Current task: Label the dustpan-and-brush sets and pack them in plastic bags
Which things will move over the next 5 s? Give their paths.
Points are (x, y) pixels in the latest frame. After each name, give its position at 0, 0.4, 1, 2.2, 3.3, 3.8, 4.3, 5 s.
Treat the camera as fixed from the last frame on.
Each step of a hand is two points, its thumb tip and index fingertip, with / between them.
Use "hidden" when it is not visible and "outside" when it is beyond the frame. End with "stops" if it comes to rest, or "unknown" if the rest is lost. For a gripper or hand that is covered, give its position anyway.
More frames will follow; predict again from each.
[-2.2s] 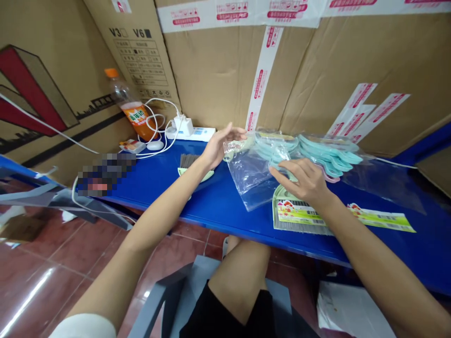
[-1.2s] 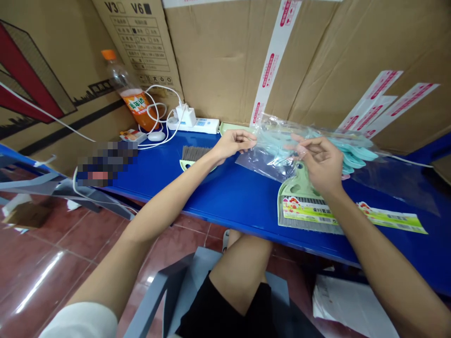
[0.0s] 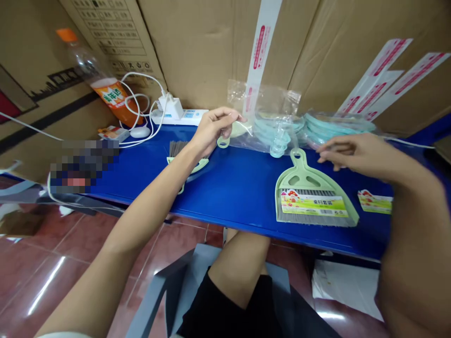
clear plastic bag: (263, 116) (258, 135) (238, 162) (242, 173) (241, 174) (241, 169) (249, 161) (254, 153)
labeled green dustpan-and-brush set: (311, 193) (310, 192) (329, 195) (285, 203) (281, 198) (281, 190) (276, 181) (270, 155)
left hand: (240, 112)/(239, 120) (238, 118)/(230, 130) (224, 131)/(214, 139) (236, 152)/(237, 157) (233, 150)/(236, 151) (235, 141)/(236, 141) (237, 140)/(240, 126) (237, 118)/(242, 128)
right hand: (317, 153)/(319, 154) (308, 170)/(311, 174) (313, 168)/(316, 174) (278, 172)/(275, 178) (323, 185)/(321, 192) (323, 173)/(322, 183) (325, 165)/(322, 175) (313, 123)/(314, 137)

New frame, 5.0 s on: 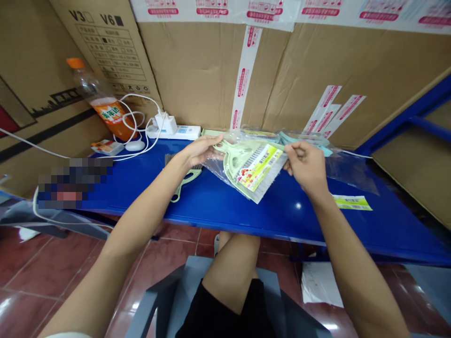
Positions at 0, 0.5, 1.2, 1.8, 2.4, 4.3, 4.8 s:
clear plastic bag: (241, 163) (246, 146) (231, 157) (239, 156) (253, 159) (259, 130) (261, 131)
labeled green dustpan-and-brush set: (252, 165) (251, 146) (233, 157) (236, 152) (248, 151) (260, 135) (262, 134)
green dustpan: (213, 133) (213, 133) (213, 133) (213, 133) (213, 133) (213, 133) (221, 140)
left hand: (226, 135)/(230, 144) (220, 126)/(225, 133) (211, 131)/(217, 136) (207, 124)/(215, 132) (212, 119)/(224, 133) (246, 161)/(254, 151) (208, 135)/(213, 133)
right hand: (283, 141)/(285, 151) (272, 141)/(256, 144) (261, 145)/(254, 152) (271, 146)/(262, 147) (265, 151)/(271, 143) (256, 140)/(257, 144) (259, 149)/(251, 150)

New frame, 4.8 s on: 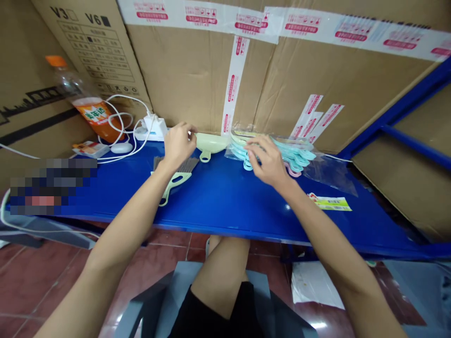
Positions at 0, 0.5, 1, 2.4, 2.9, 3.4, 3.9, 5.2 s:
green dustpan: (210, 144) (213, 144) (212, 145) (225, 194) (230, 198) (233, 210) (246, 203) (248, 154)
green brush with gray bristles: (179, 177) (179, 177) (178, 185) (302, 161) (254, 195) (253, 200) (253, 196) (248, 149)
left hand: (198, 138)/(203, 137) (211, 154)/(206, 156) (209, 154)/(206, 157) (224, 173)/(224, 167) (199, 205)/(226, 181) (204, 202)/(231, 174) (230, 187)/(236, 175) (216, 137)/(221, 138)
right hand: (246, 153)/(239, 154) (190, 213)/(191, 208) (180, 224)/(182, 219) (349, 115)/(325, 126) (237, 175)/(237, 161) (228, 187)/(222, 178) (229, 182)/(223, 177) (258, 146)/(257, 142)

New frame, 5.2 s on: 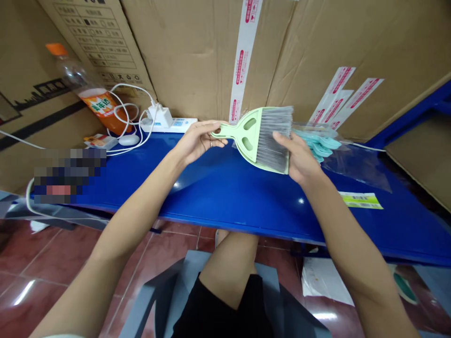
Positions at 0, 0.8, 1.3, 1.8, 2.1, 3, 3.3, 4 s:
green dustpan: (259, 143) (264, 138) (262, 136) (256, 137) (256, 139) (260, 144) (250, 161) (254, 193)
green brush with gray bristles: (259, 138) (263, 138) (260, 137) (254, 137) (256, 140) (259, 144) (249, 161) (254, 193)
left hand: (223, 124)/(229, 126) (235, 141)/(232, 134) (235, 137)/(231, 135) (234, 139)/(231, 135) (235, 140)/(228, 134) (225, 143)/(237, 133) (216, 150)/(230, 146) (217, 176)/(233, 177)
right hand: (272, 133)/(270, 129) (262, 140)/(274, 126) (264, 138)/(275, 125) (265, 139)/(273, 128) (265, 139)/(271, 130) (274, 133)/(275, 132) (272, 138)/(276, 134) (268, 172)/(272, 170)

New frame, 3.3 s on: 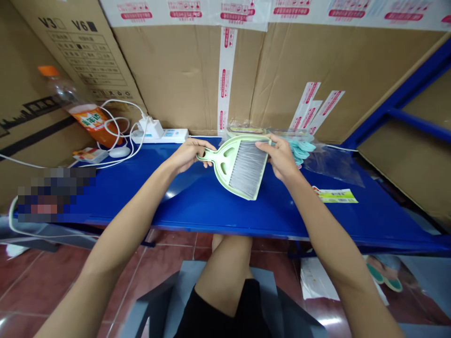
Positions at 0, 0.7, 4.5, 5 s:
green dustpan: (240, 166) (246, 197) (241, 192) (248, 196)
green brush with gray bristles: (239, 166) (246, 197) (241, 192) (248, 196)
left hand: (204, 158)/(218, 154) (206, 182)/(222, 183) unknown
right hand: (253, 145)/(257, 141) (254, 176)/(258, 174) unknown

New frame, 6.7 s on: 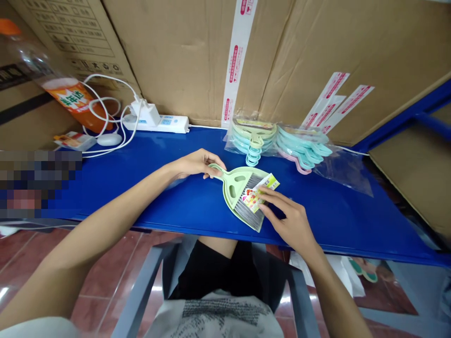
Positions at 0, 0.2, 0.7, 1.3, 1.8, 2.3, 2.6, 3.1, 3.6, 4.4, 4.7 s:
yellow-green paper label: (259, 192) (263, 188) (254, 199) (254, 198) (255, 195) (254, 193) (252, 195) stops
clear plastic bag: (347, 171) (347, 171) (347, 171) (347, 171) (342, 166) (348, 201) (320, 204) (316, 208) (222, 155) (247, 160) (251, 160)
left hand: (225, 177)/(226, 172) (225, 178)/(227, 172) (224, 178)/(227, 172) (224, 178)/(227, 172) (222, 174)/(216, 177) (240, 209)/(249, 203) (243, 210)/(249, 204) (233, 167)/(236, 171) (214, 150)/(214, 144) (224, 160)/(220, 158) (222, 155)/(216, 158)
right hand: (262, 203)/(254, 194) (258, 200)/(255, 188) (253, 212)/(245, 201) (261, 213)/(244, 205) (335, 170)/(336, 167) (323, 213)/(323, 209) (319, 215)/(321, 213) (333, 213)/(320, 203) (251, 155)/(238, 163) (259, 157)/(254, 161) (262, 154)/(262, 149)

